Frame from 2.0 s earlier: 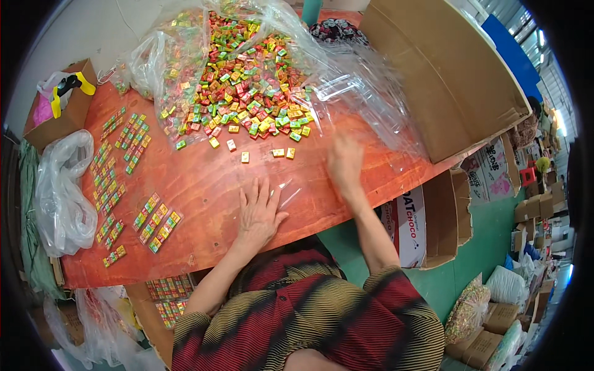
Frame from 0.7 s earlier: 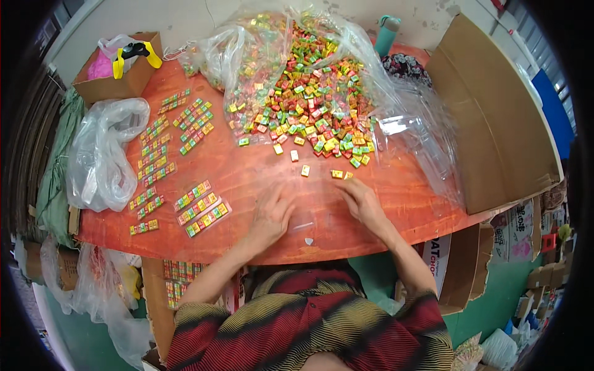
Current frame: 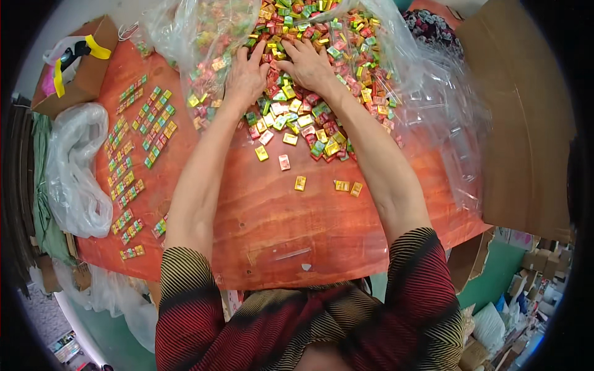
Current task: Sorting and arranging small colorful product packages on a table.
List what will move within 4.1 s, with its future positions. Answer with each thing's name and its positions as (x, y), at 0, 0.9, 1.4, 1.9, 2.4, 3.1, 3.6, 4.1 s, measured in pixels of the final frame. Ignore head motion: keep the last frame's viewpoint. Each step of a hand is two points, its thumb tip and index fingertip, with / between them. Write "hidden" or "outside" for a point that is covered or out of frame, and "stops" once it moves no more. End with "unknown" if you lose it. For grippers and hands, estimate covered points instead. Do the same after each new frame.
bunch of colorful small packages: (281, 70) (273, 203) stops
small green package: hidden hidden hidden (260, 173) (263, 179) (268, 193) (271, 190) (275, 203)
small red package: hidden hidden hidden (269, 188) (269, 191) (279, 198) (281, 200) (284, 202)
small yellow package: hidden hidden hidden (286, 189) (287, 190) (290, 191) (293, 199) (294, 202)
left hand: (269, 66)/(262, 44) (293, 237)/(289, 216) (273, 180)/(270, 160) (269, 193)/(271, 175) (265, 191)/(264, 170) (269, 202)/(270, 187) (273, 198)/(271, 183) (276, 212)/(276, 196)
right hand: (278, 66)/(287, 43) (334, 207)/(334, 185) (292, 187)/(281, 172) (309, 176)/(300, 163) (294, 187)/(293, 183) (295, 197)/(298, 190) (296, 209)/(305, 199) (299, 210)/(305, 198)

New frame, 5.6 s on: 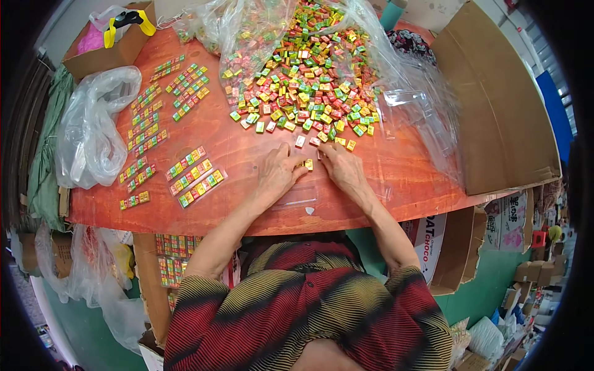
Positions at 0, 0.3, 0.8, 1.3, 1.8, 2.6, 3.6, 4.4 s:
small yellow package: (309, 164) (302, 162) (304, 162) (303, 162) (303, 161) (297, 160) (306, 161) (297, 161)
small pink package: (319, 155) (313, 159) (311, 160) (311, 160) (310, 161) (306, 161) (316, 161) hidden
small red package: (315, 142) (315, 142) (320, 150) (322, 154) (317, 161) hidden (323, 162) hidden
small green package: hidden hidden hidden hidden hidden hidden (312, 110) (304, 164)
left hand: (307, 172)/(306, 161) (300, 170)/(302, 158) (298, 169)/(297, 156) (297, 172)/(298, 154) (302, 171)/(302, 154) (291, 171)/(296, 153) (306, 171)/(307, 157) (295, 172)/(297, 155)
right hand: (325, 157)/(324, 152) (319, 158)/(314, 147) (322, 157)/(327, 148) (346, 151)/(346, 143) (319, 164)/(320, 160) (313, 168)/(309, 159) (306, 129)/(311, 123) (311, 173)/(310, 154)

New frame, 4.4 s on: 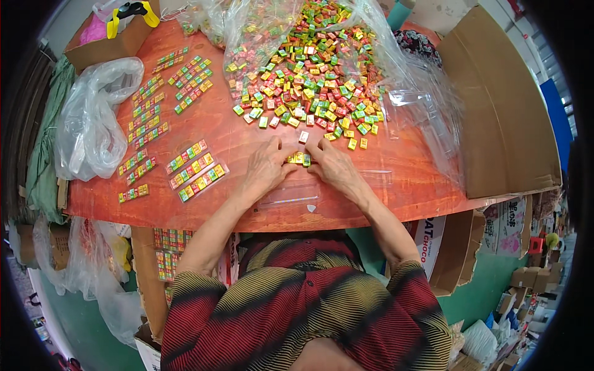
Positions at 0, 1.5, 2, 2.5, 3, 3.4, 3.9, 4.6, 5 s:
clear plastic tray: (290, 194) (283, 193) (247, 204) (203, 184) (194, 180) stops
clear plastic tray: (369, 179) (369, 179) (369, 179) (369, 180) (303, 197) stops
small green package: hidden hidden (220, 214) (195, 201) (174, 189) stops
small yellow package: (291, 160) (280, 192) (249, 189) (217, 186) (186, 183) stops
small yellow package: (299, 158) (288, 191) (257, 188) (224, 184) (192, 180) stops
small pink package: hidden (304, 190) (258, 198) (212, 181) (204, 174) stops
small red package: hidden hidden (265, 196) (219, 179) (210, 171) stops
small green package: (306, 160) (297, 191) (264, 186) (230, 182) (198, 177) stops
small red package: hidden hidden hidden hidden hidden hidden (303, 141) (306, 152) (303, 154)
small green package: hidden hidden hidden hidden hidden hidden (312, 142) (311, 150) (310, 154)
left hand: (297, 169)/(299, 152) (282, 215)/(270, 185) (262, 209)/(251, 187) (218, 186)/(202, 161) (284, 166)/(282, 143) (303, 145)/(302, 124) (292, 149)/(292, 133) (299, 159)/(293, 142) (293, 157)/(296, 142)
right hand: (312, 170)/(312, 151) (301, 223)/(308, 189) (310, 206)/(310, 190) (366, 187)/(379, 168) (319, 172)/(324, 149) (315, 143)/(309, 134) (314, 148)/(314, 137) (311, 160)/(308, 141) (309, 160)/(309, 150)

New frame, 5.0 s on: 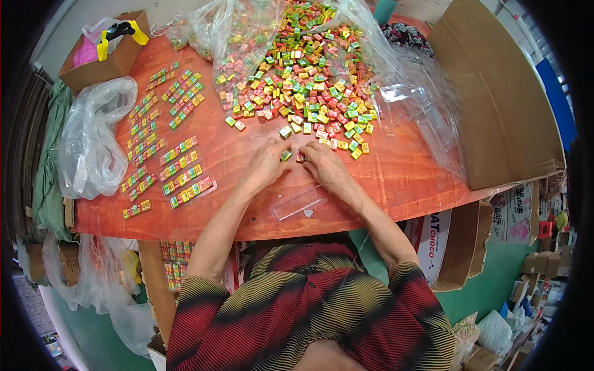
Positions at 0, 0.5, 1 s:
left hand: (291, 163)/(292, 147) (296, 170)/(295, 144) (314, 170)/(316, 152)
right hand: (306, 165)/(305, 155) (320, 159)/(318, 148) (324, 161)/(324, 157)

